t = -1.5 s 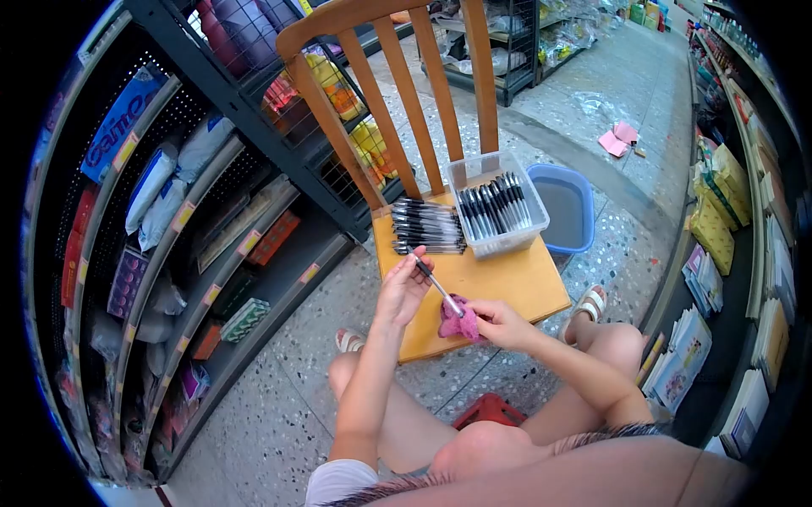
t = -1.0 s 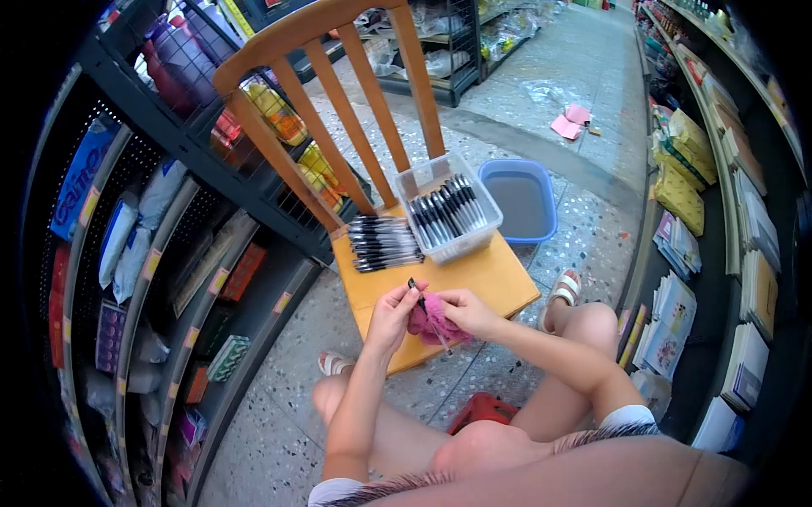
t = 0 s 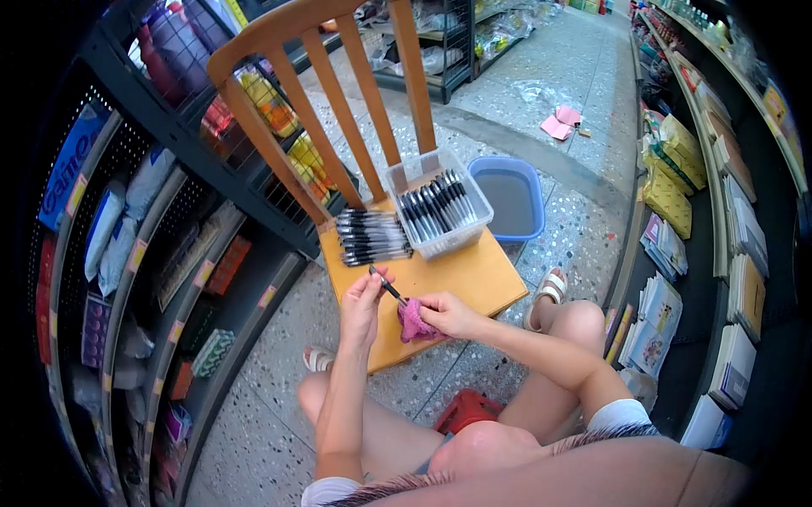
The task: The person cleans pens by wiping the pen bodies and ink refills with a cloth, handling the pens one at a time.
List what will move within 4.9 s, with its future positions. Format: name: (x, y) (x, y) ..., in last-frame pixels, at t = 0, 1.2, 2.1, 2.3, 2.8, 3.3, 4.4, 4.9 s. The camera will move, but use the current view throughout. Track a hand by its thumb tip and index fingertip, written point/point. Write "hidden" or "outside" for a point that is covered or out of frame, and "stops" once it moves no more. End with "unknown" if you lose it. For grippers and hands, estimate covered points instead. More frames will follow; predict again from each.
pink cloth: (416, 321) (427, 319) (433, 310) stops
clear pen with black cap: (397, 297) (352, 273) (404, 281) (401, 283) (402, 286) (404, 280) (440, 194) (444, 204)
left hand: (376, 277)/(384, 268) (326, 263)/(330, 252) (373, 264)/(378, 252) (375, 261)/(368, 251) (379, 260)/(374, 251) (371, 256)/(370, 246) (425, 165)/(422, 162) (431, 179)/(426, 178)
right hand: (415, 307)/(408, 322) (439, 305)/(440, 309) (437, 309)/(432, 298) (433, 312)/(428, 302) (431, 316)/(426, 306) (435, 309)/(429, 295) (461, 226)/(460, 215) (466, 231)/(465, 218)

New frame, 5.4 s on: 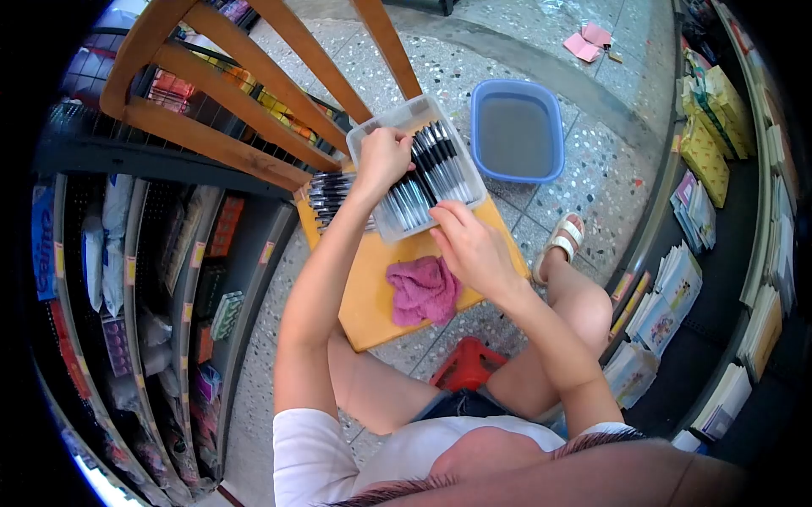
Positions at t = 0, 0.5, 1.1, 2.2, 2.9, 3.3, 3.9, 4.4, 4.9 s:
pink cloth: (424, 290) (424, 290) (421, 283) (422, 283) (427, 285) (427, 285) (437, 291) (441, 276) (448, 276)
pile of black-capped pens: (334, 200) (334, 200) (346, 211) (350, 229) (357, 235) (359, 239) (348, 255) (333, 270) (333, 270)
left hand: (410, 139)/(408, 143) (338, 172)/(345, 164) (361, 250)/(361, 240) (369, 220)/(353, 198) (357, 193)/(344, 176) (358, 190)/(349, 189) (349, 211)/(343, 200) (347, 308)/(343, 302) (347, 314)/(346, 308)
right hand: (441, 233)/(440, 218) (409, 273)/(402, 260) (412, 325)/(398, 307) (415, 320)/(401, 307) (429, 317)/(421, 309) (429, 316)/(421, 309) (427, 295)/(421, 298) (431, 286)/(427, 278) (417, 288)/(425, 290)

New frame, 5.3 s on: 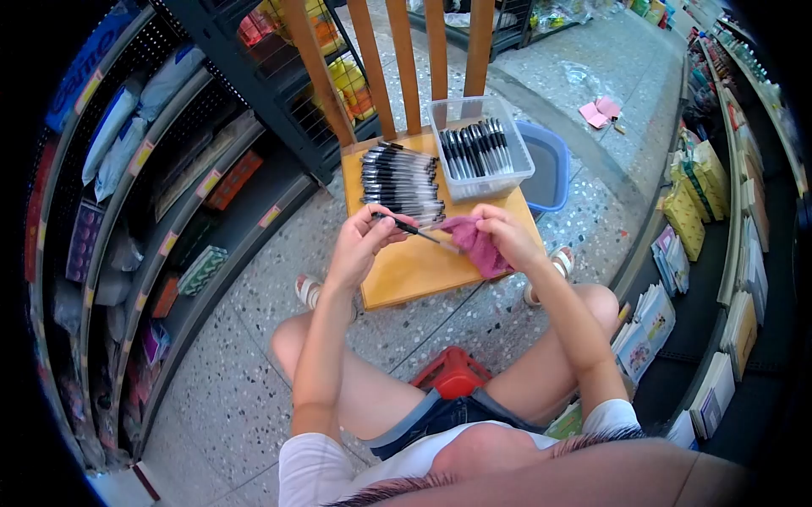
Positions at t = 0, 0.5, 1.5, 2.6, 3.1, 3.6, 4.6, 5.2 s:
pink cloth: (477, 243) (468, 231) (464, 230) (468, 229) (454, 227) (460, 231) (464, 235) (457, 229)
clear pen with black cap: (420, 233) (442, 250) (438, 243) (446, 238) (440, 228) (446, 217) (452, 222) (451, 226)
left hand: (391, 216)/(397, 213) (442, 233)/(444, 219) (447, 235)/(443, 225) (447, 240)/(450, 234) (442, 240)/(442, 235) (447, 235)/(443, 229) (442, 246)/(442, 241) (441, 251)/(446, 249)
right hand: (477, 222)/(473, 226) (467, 222)/(460, 217) (453, 221)/(449, 217) (464, 204)/(466, 200) (459, 201)/(457, 193) (451, 213)/(446, 204) (453, 218)/(447, 215) (463, 206)/(450, 199)

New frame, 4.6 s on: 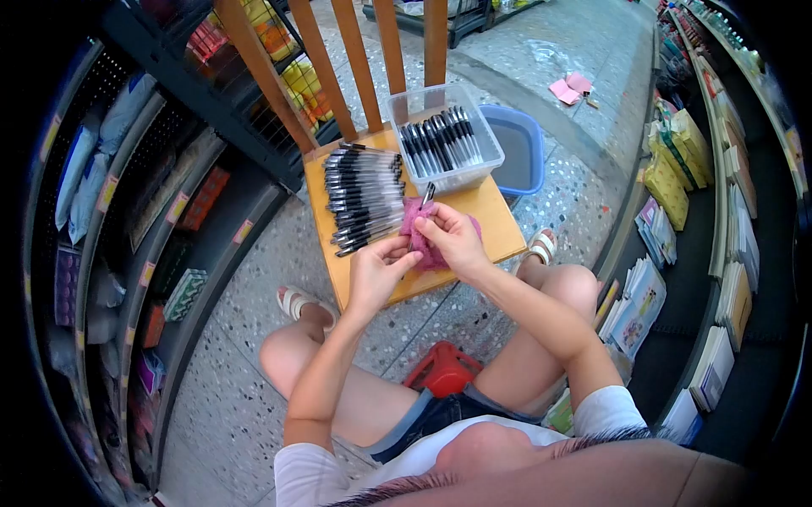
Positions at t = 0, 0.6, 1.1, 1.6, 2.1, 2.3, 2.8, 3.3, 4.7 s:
pink cloth: (433, 237) (425, 231) (429, 240) (429, 249) (427, 250) (427, 252) (428, 254) (431, 255) (438, 252)
clear pen with black cap: (417, 226) (417, 230) (412, 229) (400, 253) (392, 249) (385, 245) (365, 234) (366, 240) (370, 240)
left hand: (411, 250)/(412, 244) (411, 256)/(417, 252) (410, 256)/(421, 260) (382, 219)/(391, 212) (368, 209)/(371, 204) (361, 207)/(361, 202) (334, 203)/(342, 194) (330, 204)/(332, 200) (340, 204)/(346, 204)
right hand: (419, 220)/(413, 218) (428, 206)/(414, 200) (417, 230)/(406, 234) (399, 249)/(390, 257) (390, 252)/(385, 262) (390, 256)/(386, 268) (390, 265)/(386, 277) (392, 269)/(404, 277) (401, 276)/(409, 274)

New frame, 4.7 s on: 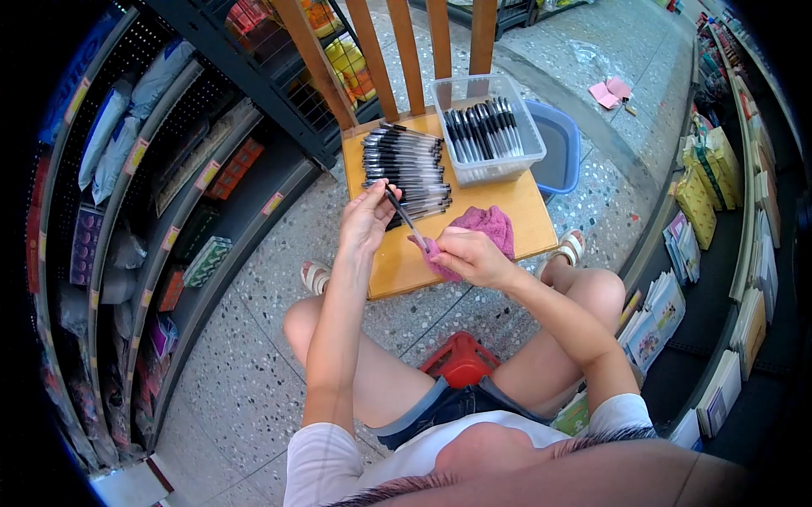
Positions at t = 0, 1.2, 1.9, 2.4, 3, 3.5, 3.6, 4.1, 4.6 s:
clear pen with black cap: (407, 221) (405, 192) (483, 108) (490, 125) (484, 141) hidden hidden hidden hidden
left hand: (379, 182)/(385, 182) (362, 158)/(367, 155) (460, 60)/(458, 60) (472, 92)/(469, 94) (478, 98)/(470, 107) (454, 82)/(451, 90) (426, 109)/(425, 116) (382, 238)/(373, 227) (378, 239)/(371, 232)
right hand: (436, 259)/(443, 258) (448, 230)/(446, 216) (509, 155)/(507, 147) (519, 152)/(518, 145) (523, 158)/(523, 147) (509, 165)/(508, 158) (490, 181)/(490, 175) (445, 254)/(455, 236) (442, 228)/(442, 232)

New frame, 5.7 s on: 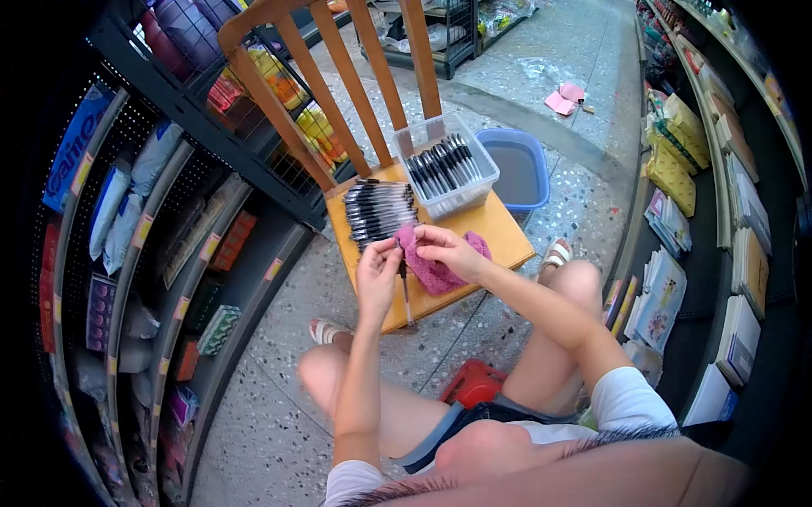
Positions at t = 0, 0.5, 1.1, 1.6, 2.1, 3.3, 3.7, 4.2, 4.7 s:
clear pen with black cap: (405, 286) (415, 282) (409, 272) (417, 266) (410, 272) (419, 276) (424, 276) stops
left hand: (397, 249)/(397, 242) (416, 261)/(407, 239) (413, 263)/(400, 243) (420, 265)/(411, 249) (417, 267)/(416, 261) (423, 273)/(420, 265) (427, 279)/(424, 272) (431, 271)/(428, 264) (433, 271)/(432, 264)
right hand: (418, 251)/(406, 241) (415, 247)/(409, 236) (413, 254)/(410, 240) (428, 238)/(426, 231) (414, 254)/(412, 243) (427, 237)/(422, 229) (431, 225)/(428, 220) (424, 238)/(420, 227) (424, 236)/(422, 233)

